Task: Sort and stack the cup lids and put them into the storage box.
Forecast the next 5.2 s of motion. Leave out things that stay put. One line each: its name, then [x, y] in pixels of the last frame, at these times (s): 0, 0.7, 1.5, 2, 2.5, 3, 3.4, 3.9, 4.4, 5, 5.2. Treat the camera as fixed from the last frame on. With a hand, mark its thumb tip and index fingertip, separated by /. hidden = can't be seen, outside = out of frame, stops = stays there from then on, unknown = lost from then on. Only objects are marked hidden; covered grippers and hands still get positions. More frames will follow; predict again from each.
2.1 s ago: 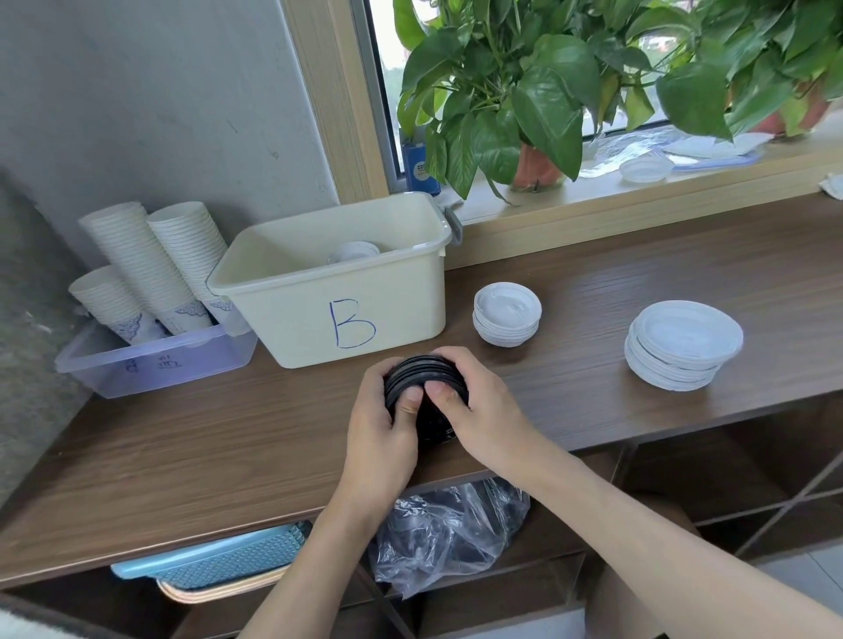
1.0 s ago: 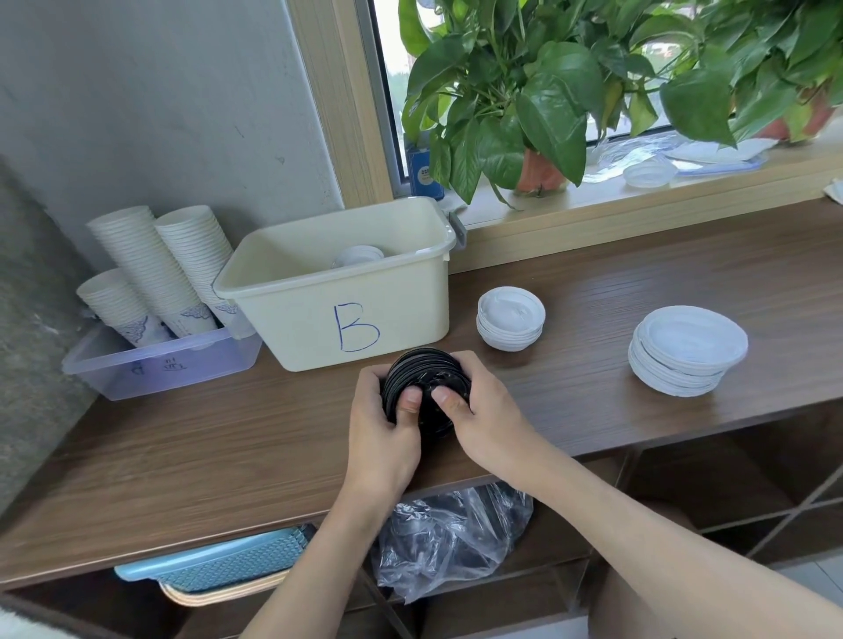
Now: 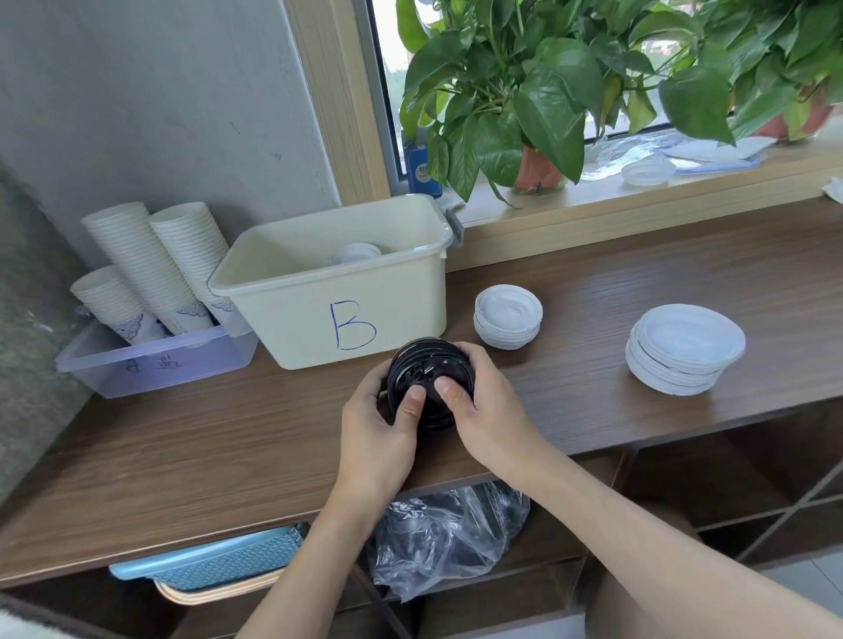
stack of black cup lids: [429, 381] [430, 379] [441, 383] [441, 391] [437, 396] [450, 406] [455, 402] [452, 413] [457, 399] [460, 404] [456, 406]
left hand: [420, 383]/[411, 358] [407, 381]/[400, 345] [430, 386]/[416, 354] [419, 379]/[419, 358] [413, 384]/[416, 371] [438, 386]/[436, 366] [443, 381]/[442, 362] [425, 375]/[441, 394] [448, 384]/[438, 370] [462, 386]/[446, 373] [453, 391]/[441, 381]
right hand: [439, 377]/[441, 346] [439, 383]/[441, 340] [431, 384]/[437, 343] [438, 368]/[433, 351] [431, 374]/[434, 366] [426, 383]/[432, 365] [441, 364]/[440, 367] [442, 370]/[442, 381] [460, 359]/[453, 362] [455, 353]/[452, 367] [452, 350]/[448, 371]

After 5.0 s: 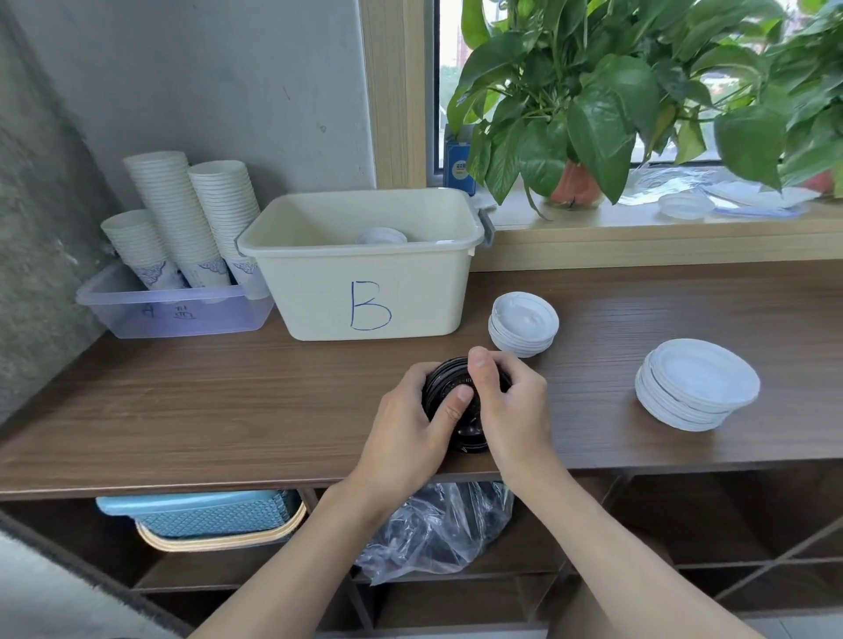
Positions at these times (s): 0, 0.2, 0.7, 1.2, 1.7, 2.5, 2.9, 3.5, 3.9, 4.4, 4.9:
stack of black cup lids: [465, 401] [461, 402] [458, 389] [455, 397] [443, 393] [377, 179] [336, 221] [327, 283] [328, 289] [325, 287] [318, 252]
left hand: [471, 383]/[455, 368] [461, 386]/[449, 376] [450, 377]/[448, 359] [451, 369]/[450, 363] [441, 369]/[433, 372] [313, 241]/[312, 233] [313, 264]/[305, 279] [280, 283]/[296, 268] [275, 279]/[296, 265] [277, 280]/[296, 272] [299, 269]/[304, 270]
right hand: [468, 349]/[464, 363] [468, 346]/[459, 366] [475, 345]/[463, 348] [470, 348]/[462, 362] [455, 354]/[444, 358] [387, 164]/[387, 161] [334, 200]/[340, 195] [311, 263]/[309, 258] [315, 277]/[308, 268] [313, 283]/[316, 262] [317, 248]/[335, 234]

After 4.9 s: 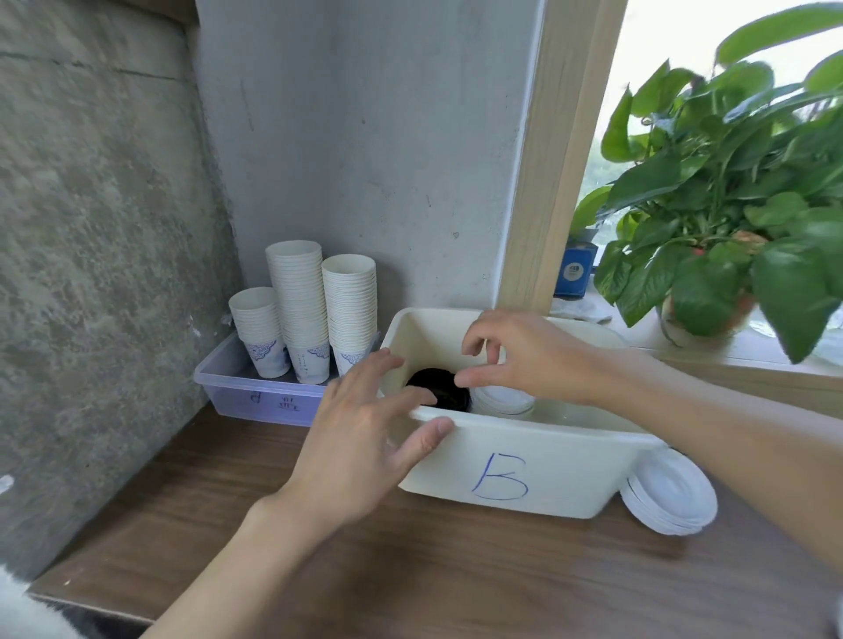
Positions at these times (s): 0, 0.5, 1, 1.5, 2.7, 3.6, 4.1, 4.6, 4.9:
stack of white cup lids: [669, 490] [669, 490] [671, 495] [638, 518] [566, 557] [578, 571] [564, 553] [561, 544] [565, 554]
left hand: [444, 418]/[434, 402] [457, 399]/[436, 368] [587, 557]/[589, 583] [574, 532]/[580, 543] [567, 546]/[563, 512] [579, 546]/[560, 537] [563, 531]/[545, 524] [550, 528]/[546, 516] [540, 540]/[553, 524]
right hand: [453, 380]/[468, 360] [584, 429]/[590, 401] [651, 535]/[691, 466] [617, 550]/[645, 509] [584, 553]/[598, 515] [594, 561]/[573, 542] [572, 551]/[570, 531] [577, 548]/[572, 519] [580, 553]/[578, 539]

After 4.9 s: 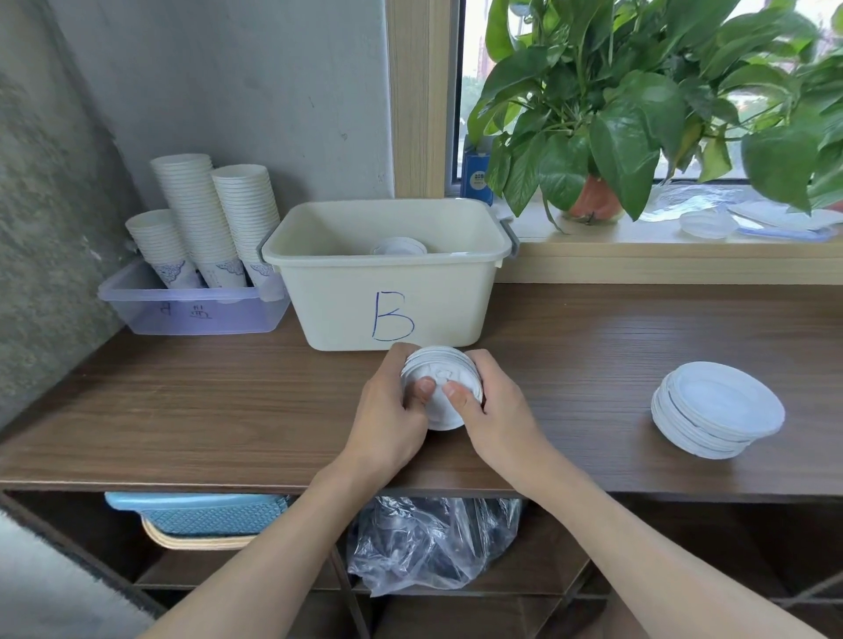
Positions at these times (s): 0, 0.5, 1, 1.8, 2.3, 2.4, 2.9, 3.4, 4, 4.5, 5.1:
left hand: [421, 381]/[430, 364] [446, 378]/[434, 352] [442, 372]/[441, 359] [425, 374]/[443, 356] [434, 373]/[443, 359] [442, 373]/[444, 349] [411, 373]/[417, 364] [427, 380]/[435, 360] [449, 375]/[450, 359] [421, 373]/[423, 360] [427, 382]/[424, 378]
right hand: [449, 379]/[445, 368] [466, 362]/[455, 356] [467, 368]/[464, 367] [453, 368]/[453, 365] [458, 374]/[453, 366] [454, 378]/[447, 367] [446, 367]/[438, 354] [452, 368]/[442, 354] [464, 369]/[457, 362] [449, 367]/[440, 363] [455, 371]/[447, 370]

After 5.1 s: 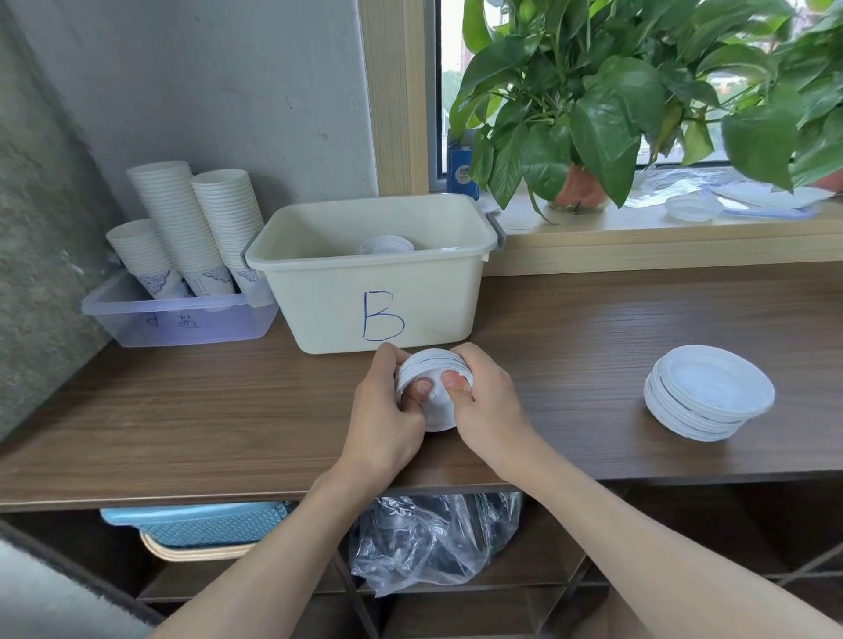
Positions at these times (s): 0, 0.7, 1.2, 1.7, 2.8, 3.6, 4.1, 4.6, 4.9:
stack of white cup lids: [433, 387] [424, 380] [432, 387] [445, 390] [516, 406] [417, 379] [425, 379] [440, 380] [436, 383]
short stack of white cup lids: [715, 383] [715, 383] [715, 383] [715, 383] [696, 362] [477, 376] [434, 370] [450, 388] [439, 397]
left hand: [419, 380]/[416, 376] [410, 366]/[411, 360] [421, 380]/[424, 372] [444, 376]/[437, 366] [512, 393]/[507, 381] [425, 359]/[428, 340] [428, 380]/[426, 340] [432, 366]/[418, 340] [425, 373]/[423, 353]
right hand: [446, 367]/[439, 367] [432, 363]/[427, 356] [441, 364]/[443, 372] [459, 367]/[455, 365] [651, 380]/[694, 336] [447, 414]/[477, 349] [410, 419]/[442, 334] [457, 362]/[452, 343] [444, 377]/[445, 347]

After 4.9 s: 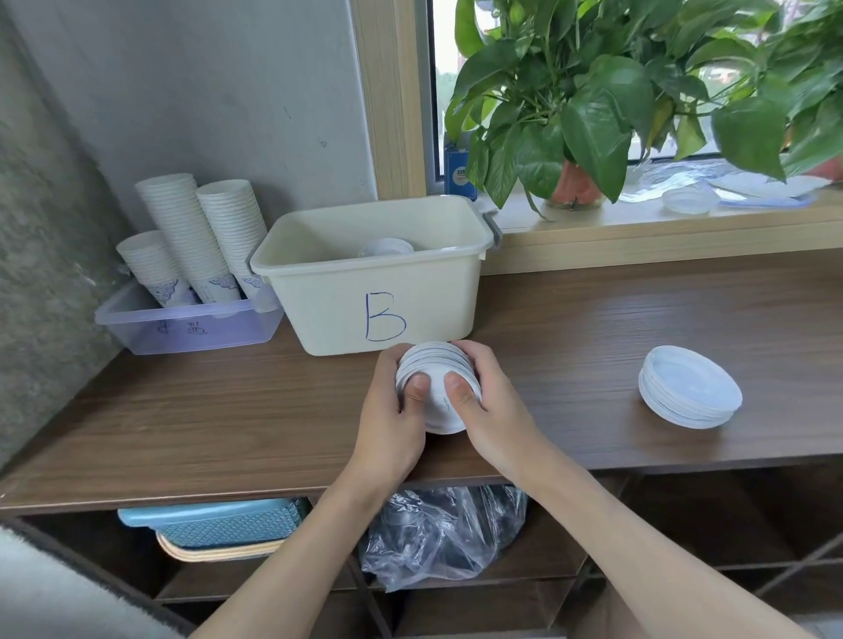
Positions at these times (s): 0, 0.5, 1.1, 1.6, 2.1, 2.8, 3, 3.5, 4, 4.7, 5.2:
stack of white cup lids: [437, 379] [438, 385] [429, 381] [441, 384] [441, 385] [442, 384] [440, 385] [428, 383] [435, 385] [435, 385] [420, 379]
short stack of white cup lids: [440, 393] [440, 400] [432, 391] [443, 397] [443, 396] [444, 396] [441, 397] [430, 392] [437, 393] [437, 392] [420, 384]
left hand: [426, 370]/[424, 351] [415, 387]/[426, 358] [422, 363]/[419, 358] [426, 383]/[429, 358] [442, 369]/[435, 357] [451, 374]/[441, 357] [432, 385]/[433, 366] [414, 367]/[415, 361] [421, 373]/[425, 359] [427, 373]/[423, 368] [408, 363]/[409, 352]
right hand: [445, 373]/[445, 345] [446, 383]/[444, 350] [437, 368]/[433, 351] [449, 378]/[441, 355] [445, 370]/[441, 351] [450, 374]/[446, 360] [452, 383]/[442, 368] [433, 365]/[428, 352] [437, 365]/[434, 351] [441, 366]/[435, 357] [425, 366]/[429, 348]

